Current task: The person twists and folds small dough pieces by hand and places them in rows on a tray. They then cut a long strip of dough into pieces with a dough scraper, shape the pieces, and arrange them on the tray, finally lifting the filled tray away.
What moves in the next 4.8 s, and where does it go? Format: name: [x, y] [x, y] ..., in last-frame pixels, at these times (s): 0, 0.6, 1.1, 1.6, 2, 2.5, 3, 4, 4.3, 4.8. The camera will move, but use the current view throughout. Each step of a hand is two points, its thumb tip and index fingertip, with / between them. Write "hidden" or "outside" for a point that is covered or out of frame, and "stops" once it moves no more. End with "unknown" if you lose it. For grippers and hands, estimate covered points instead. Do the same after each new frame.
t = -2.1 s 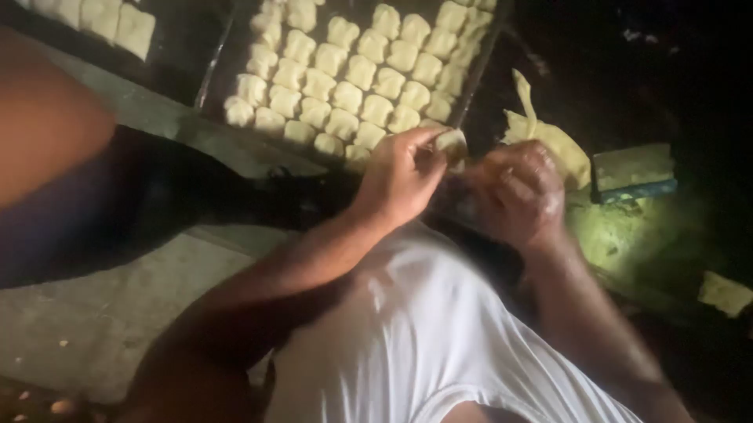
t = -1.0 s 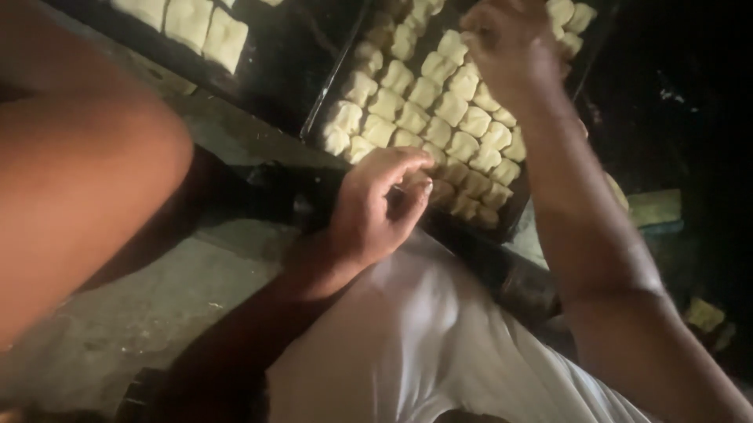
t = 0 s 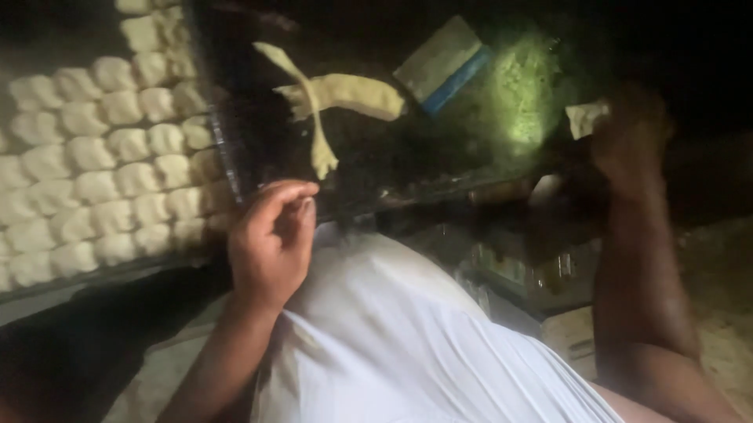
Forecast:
small dough piece: [587, 119] [316, 201] [275, 229] [242, 227] [290, 207] [245, 237] [69, 300] outside hidden hidden
left hand: [308, 201]/[308, 187] [316, 187]/[328, 173] [319, 218]/[303, 213] [276, 199]/[265, 204] [312, 196]/[295, 193] [282, 202]/[290, 186] [161, 267]/[71, 224] [61, 346]/[26, 331] [75, 333]/[44, 318] [189, 255]/[192, 241]
right hand: [602, 113]/[605, 114] [346, 210]/[340, 185] [320, 194]/[308, 163] [394, 201]/[373, 168] [346, 171]/[345, 157] [327, 215]/[308, 206] [190, 214]/[175, 198] [13, 96]/outside [8, 94]/outside [547, 86]/[529, 68]

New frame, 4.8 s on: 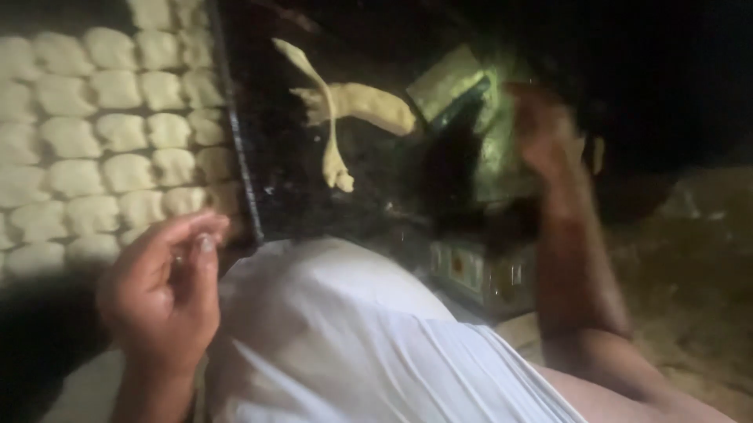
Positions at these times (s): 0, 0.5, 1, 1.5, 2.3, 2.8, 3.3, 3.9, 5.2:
small dough piece: hidden [511, 181] [251, 181] [307, 139] [338, 165] [329, 177] [340, 179] [262, 191] outside
thin dough strand: [326, 108] [326, 108] [272, 137] [281, 88] [267, 96] stops
left hand: [205, 234]/[210, 220] [321, 218]/[323, 195] [219, 164]/[235, 154] [313, 139]/[310, 138] [341, 171]/[340, 174] [325, 177]/[330, 156] [327, 194]/[307, 197] [268, 197]/[272, 175] [30, 349]/outside
right hand: [524, 107]/[510, 90] [516, 194]/[531, 184] [303, 215]/[291, 184] [371, 227]/[376, 219] [351, 159]/[348, 142] [345, 186]/[337, 185] [350, 179]/[350, 160] [299, 208]/[291, 209] outside

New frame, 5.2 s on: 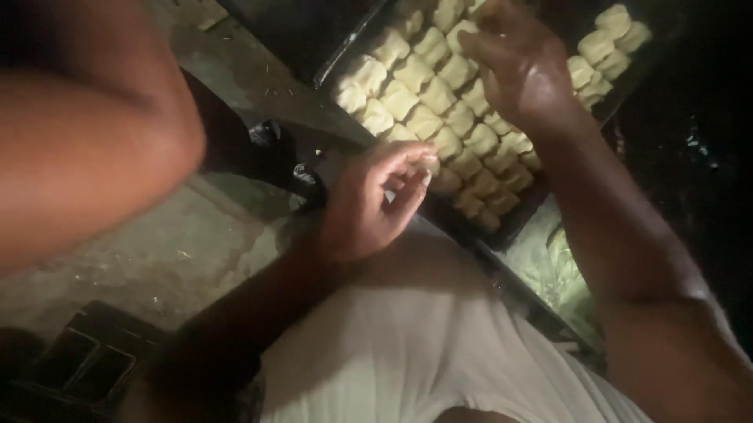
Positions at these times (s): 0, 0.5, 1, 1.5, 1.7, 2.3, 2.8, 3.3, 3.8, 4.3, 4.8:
long thick dough strip: [598, 191] [598, 191] [598, 191] [620, 179] [621, 229] [607, 308] [603, 296] [620, 301] [623, 301] [612, 298] [616, 302]
left hand: [426, 178]/[433, 147] [446, 176]/[454, 156] [528, 195]/[537, 182] [613, 229]/[660, 171] [600, 222]/[629, 202] [591, 309]/[619, 286] [594, 292]/[618, 282] [598, 288]/[610, 278] [587, 296]/[599, 271] [622, 258]/[653, 240] [621, 263]/[652, 246]
right hand: [477, 46]/[463, 42] [603, 79]/[584, 53] [655, 270]/[680, 257] [656, 207]/[690, 187] [678, 263]/[695, 253] [644, 352]/[681, 333] [597, 310]/[635, 294] [592, 303]/[636, 293] [589, 297]/[610, 284] [557, 290]/[590, 271] [550, 285]/[590, 263]

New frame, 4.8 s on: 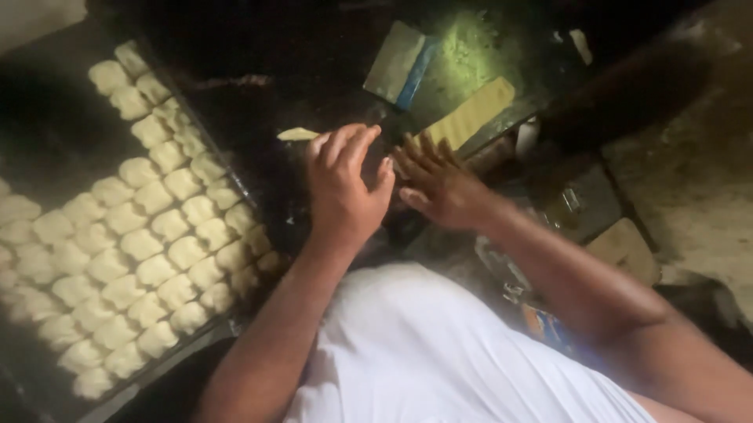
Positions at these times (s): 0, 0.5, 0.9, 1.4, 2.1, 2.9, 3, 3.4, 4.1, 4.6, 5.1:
thin dough strand: [299, 135] [299, 135] [299, 135] [299, 135] [299, 135] [299, 135] [299, 135] [299, 135] [299, 135] [320, 159] [305, 183]
long thick dough strip: [459, 123] [434, 151] [438, 157] [438, 157] [438, 157] hidden hidden hidden hidden hidden hidden
blue-handled dough scraper: [400, 66] [400, 66] [379, 53] [381, 103] [469, 124] [565, 57] [562, 56] [564, 71] stops
small dough piece: hidden hidden hidden hidden [407, 184] [395, 192] [395, 190] [422, 210] [335, 196] [305, 188] [346, 136]
left hand: [386, 161]/[376, 128] [386, 197]/[376, 174] [377, 197]/[372, 183] [379, 198]/[375, 190] [385, 196]/[380, 191] [376, 205]/[366, 193] [377, 200]/[367, 185] [401, 222]/[394, 201] [342, 206]/[332, 198] [314, 190]/[298, 174] [346, 141]/[330, 129]
right hand: [403, 197]/[400, 143] [469, 120]/[484, 72] [351, 91]/[371, 18] [383, 89]/[387, 49] [476, 127]/[479, 103] [572, 46]/[575, 22] [572, 46]/[584, 15] [449, 208]/[420, 172] [393, 188]/[382, 177] [349, 175]/[343, 147] [399, 233]/[386, 235]

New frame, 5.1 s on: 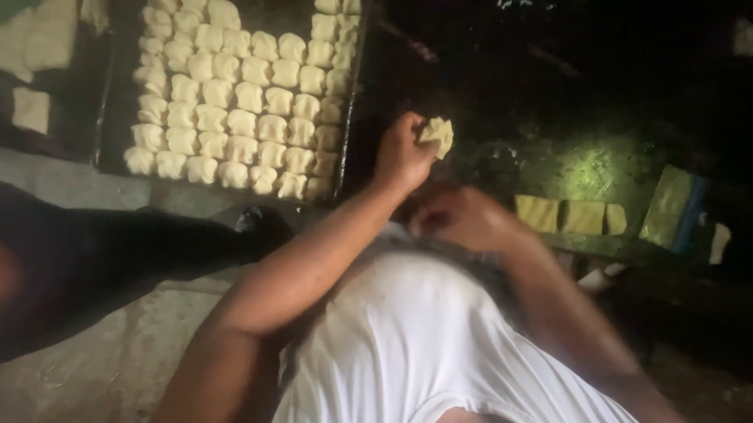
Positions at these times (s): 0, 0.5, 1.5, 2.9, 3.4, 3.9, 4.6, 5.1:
thin dough strand: [383, 135] [358, 144] stops
small dough piece: [435, 136] [447, 166] [457, 181] [391, 174] [374, 175] [366, 154] outside outside
left hand: [433, 139]/[427, 125] [461, 186]/[452, 171] [454, 195]/[441, 178] [388, 169]/[400, 164] [355, 167]/[312, 100] [229, 191]/[212, 150] [212, 209]/[200, 183] [227, 208]/[216, 182]
right hand: [427, 234]/[416, 230] [459, 170]/[456, 152] [466, 177]/[465, 172] [407, 193]/[410, 183] [373, 165]/[369, 161] [369, 157]/[370, 143] outside [322, 5]/[323, 7]

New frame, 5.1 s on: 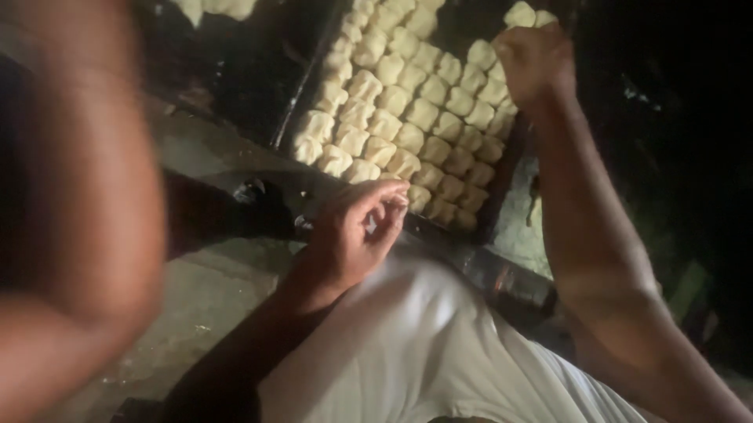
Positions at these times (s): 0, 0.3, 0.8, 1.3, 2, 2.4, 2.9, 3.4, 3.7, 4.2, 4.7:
small dough piece: hidden hidden [607, 273] [536, 266] [562, 240] [541, 274] [514, 221] [517, 233] [514, 224] [472, 210] [488, 197]
left hand: [401, 210]/[404, 183] [415, 207]/[423, 184] [488, 221]/[499, 200] [529, 264]/[526, 242] [559, 255]/[548, 245] [511, 244]/[498, 243] [484, 211]/[471, 206] [509, 240]/[518, 227] [509, 224]/[512, 210] [474, 197]/[470, 134] [366, 188]/[362, 152]
right hand: [504, 52]/[501, 53] [636, 118]/[627, 122] [631, 274]/[630, 262] [535, 260]/[535, 248] [557, 241]/[553, 218] [568, 290]/[581, 274] [540, 204]/[554, 176] [533, 245]/[526, 244] [503, 246]/[509, 240] [484, 203]/[480, 191] [485, 205]/[489, 193]

